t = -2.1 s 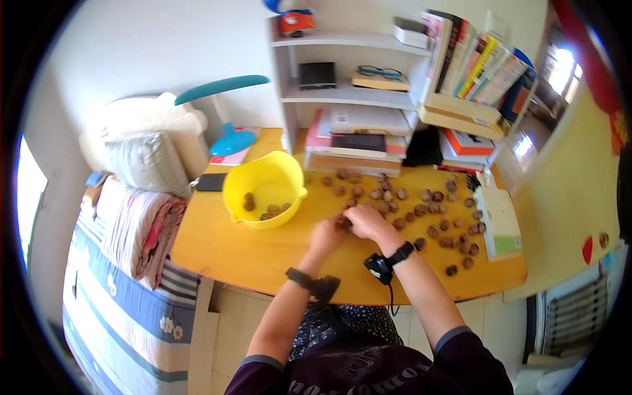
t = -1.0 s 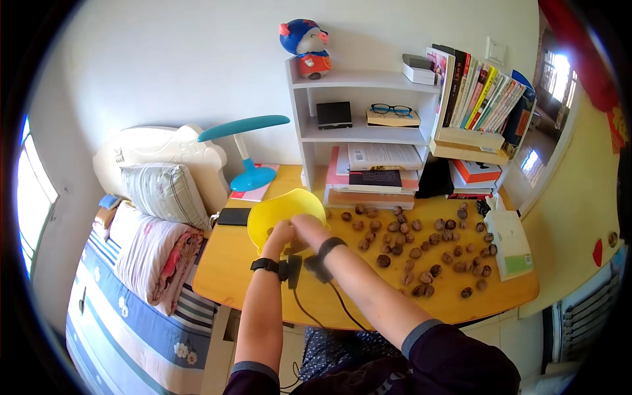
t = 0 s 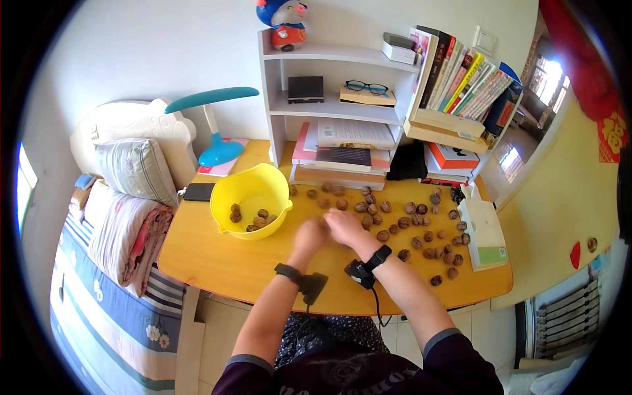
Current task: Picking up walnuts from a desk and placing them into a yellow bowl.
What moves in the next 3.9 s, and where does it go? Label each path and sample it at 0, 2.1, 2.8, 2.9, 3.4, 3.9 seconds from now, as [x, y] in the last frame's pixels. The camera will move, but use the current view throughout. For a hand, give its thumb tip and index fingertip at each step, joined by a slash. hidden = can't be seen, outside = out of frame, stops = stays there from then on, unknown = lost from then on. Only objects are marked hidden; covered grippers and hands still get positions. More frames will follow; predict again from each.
brown walnut: [311, 194] hidden [314, 180] [305, 162] [255, 196] hidden
left hand: [326, 223]/[323, 216] [304, 216]/[293, 206] [314, 196]/[308, 179] [298, 182]/[294, 163] [250, 201]/[254, 191] [255, 195]/[258, 191]
right hand: [334, 222]/[331, 221] [291, 183]/[285, 183] [309, 185]/[305, 179] [295, 169]/[294, 161] [256, 195]/[254, 188] [262, 184]/[258, 179]

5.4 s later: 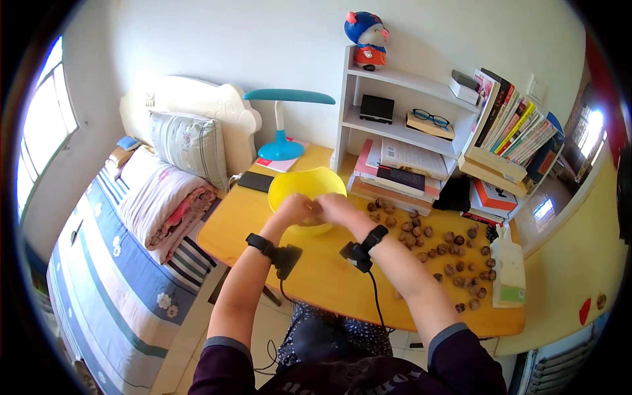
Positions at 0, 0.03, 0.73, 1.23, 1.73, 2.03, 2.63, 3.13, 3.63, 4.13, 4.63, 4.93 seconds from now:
yellow plastic bowl: [307, 199] [307, 199] [307, 199] [307, 199] [307, 199] [307, 199] [307, 195] [348, 225] [360, 232] stops
dark brown walnut: [394, 255] [394, 255] [394, 255] [394, 255] [378, 233] [318, 205] hidden hidden hidden hidden hidden hidden
light brown walnut: [401, 293] [401, 293] [401, 293] [401, 293] [401, 293] [401, 293] [401, 293] [401, 293] [398, 292] [396, 291] [412, 280] hidden
left hand: [319, 209]/[314, 205] [316, 212]/[311, 208] [319, 209]/[318, 206] [378, 258]/[382, 241] [373, 236]/[374, 224] [313, 211]/[311, 197] [295, 231]/[295, 225] [321, 257]/[322, 253] [327, 258]/[334, 249] [392, 296]/[394, 280] [404, 285]/[413, 264] [352, 256]/[360, 237]
right hand: [323, 210]/[321, 204] [320, 214]/[319, 209] [333, 202]/[329, 196] [402, 254]/[401, 249] [380, 239]/[379, 225] [319, 212]/[320, 199] [303, 221]/[307, 222] [330, 261]/[338, 255] [362, 265]/[365, 255] [402, 298]/[403, 287] [414, 282]/[417, 268] [360, 253]/[362, 245]

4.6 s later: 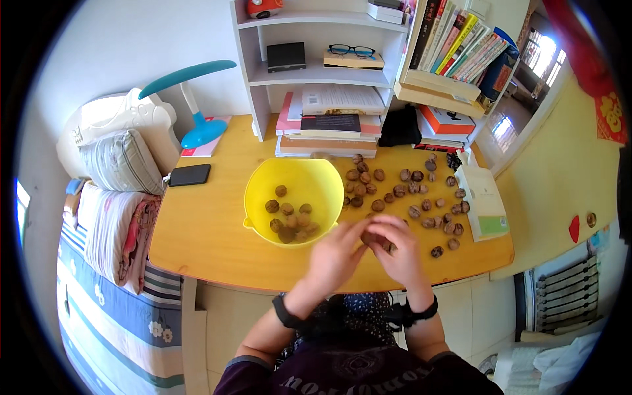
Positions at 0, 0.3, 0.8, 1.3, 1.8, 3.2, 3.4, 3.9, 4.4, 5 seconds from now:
dark brown walnut: [387, 247] [387, 247] [387, 247] [387, 247] [387, 247] [387, 247] [385, 247] [381, 243] [306, 219] hidden
left hand: [362, 246]/[365, 220] [295, 227]/[296, 204] [294, 231]/[294, 208] [374, 244]/[382, 225] [365, 240]/[365, 220] [370, 245]/[372, 229] [380, 250]/[381, 233] [376, 255]/[375, 244] [308, 230]/[303, 212] [312, 225]/[311, 219]
right hand: [372, 239]/[371, 223] [302, 222]/[300, 213] [302, 228]/[303, 226] [380, 229]/[379, 220] [374, 234]/[372, 223] [396, 239]/[398, 227] [391, 251]/[391, 240] [384, 250]/[385, 237] [311, 221]/[310, 214] [323, 208]/[322, 205]

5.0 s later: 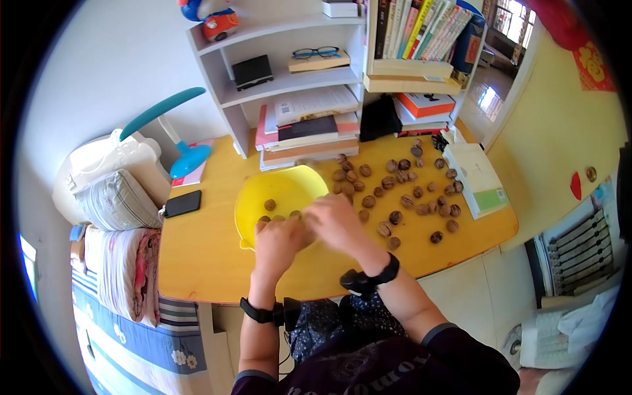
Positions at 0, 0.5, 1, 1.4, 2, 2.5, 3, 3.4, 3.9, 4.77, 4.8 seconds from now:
brown walnut: [393, 243] [392, 243] [373, 225] hidden hidden hidden hidden hidden hidden hidden hidden
left hand: [302, 233]/[301, 227] [383, 251]/[383, 238] [370, 239]/[371, 224] [297, 230]/[295, 228] [298, 225]/[296, 219] [372, 235]/[373, 221] [381, 237]/[381, 218] [289, 209]/[290, 191] [274, 230]/[277, 226] [352, 226]/[353, 210] [350, 225]/[351, 210]
right hand: [310, 215]/[308, 212] [401, 247]/[399, 234] [376, 235]/[376, 216] [300, 231]/[300, 225] [322, 209]/[323, 200] [389, 233]/[387, 224] [390, 233]/[388, 219] [306, 208]/[296, 194] [284, 227]/[285, 226] [361, 225]/[360, 216] [356, 226]/[357, 217]

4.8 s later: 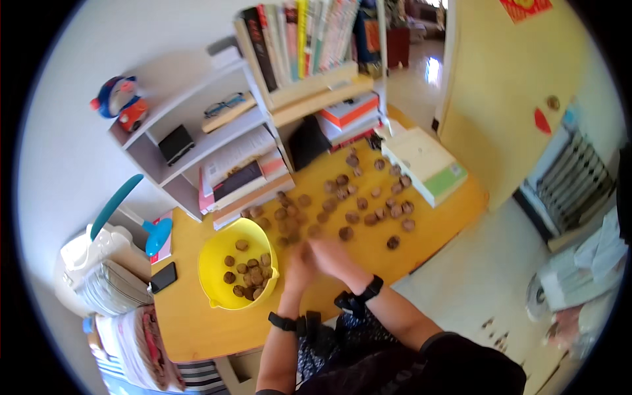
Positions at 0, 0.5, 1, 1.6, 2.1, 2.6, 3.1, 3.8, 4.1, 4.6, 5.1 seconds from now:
brown walnut: [314, 231] [255, 257] hidden hidden hidden hidden hidden hidden hidden hidden hidden
dark brown walnut: [346, 233] [346, 233] [346, 233] [346, 233] [346, 233] [346, 233] [346, 233] [346, 233] [346, 233] [338, 237] [256, 248]
left hand: [309, 253]/[307, 239] [255, 270]/[247, 249] [250, 281]/[248, 273] [271, 276]/[270, 270] [272, 278]/[271, 271] [272, 276]/[271, 270] [269, 272]/[269, 264] [333, 253]/[337, 247] [333, 248]/[335, 237] [341, 240]/[336, 227] [256, 256]/[249, 240]
right hand: [315, 252]/[313, 244] [259, 264]/[254, 246] [255, 277]/[255, 274] [357, 262]/[349, 248] [356, 263]/[348, 250] [378, 249]/[375, 240] [411, 247]/[415, 247] [465, 264]/[468, 268] [444, 251]/[447, 249] [350, 241]/[345, 228] [267, 252]/[257, 237]

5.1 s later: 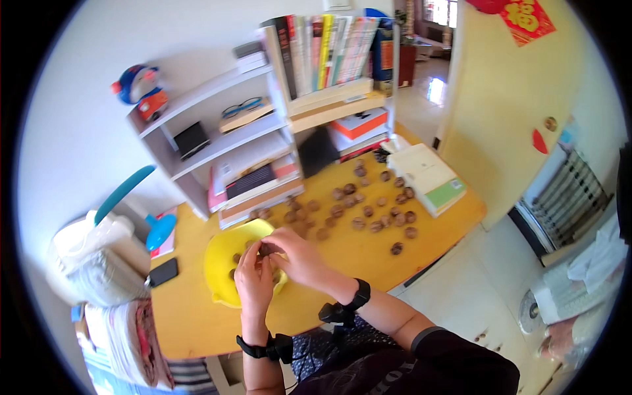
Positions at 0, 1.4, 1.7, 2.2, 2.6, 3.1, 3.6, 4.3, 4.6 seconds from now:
brown walnut: [322, 234] [328, 234] [323, 212] hidden hidden hidden hidden hidden hidden
dark mottled walnut: [396, 248] [396, 248] [396, 248] [396, 248] [396, 248] [396, 251] [360, 238] hidden hidden
left hand: [265, 257]/[259, 241] [332, 236]/[328, 224] [335, 238]/[321, 213] [273, 279]/[270, 268] [282, 273]/[279, 264] [392, 255]/[385, 236] [364, 246]/[355, 222] [281, 281]/[268, 263] [287, 295]/[266, 263]
right hand: [277, 254]/[268, 238] [335, 235]/[327, 224] [330, 218]/[324, 204] [277, 271]/[271, 266] [286, 266]/[276, 258] [406, 246]/[406, 233] [361, 244]/[354, 227] [284, 276]/[277, 271] [276, 279]/[275, 274]

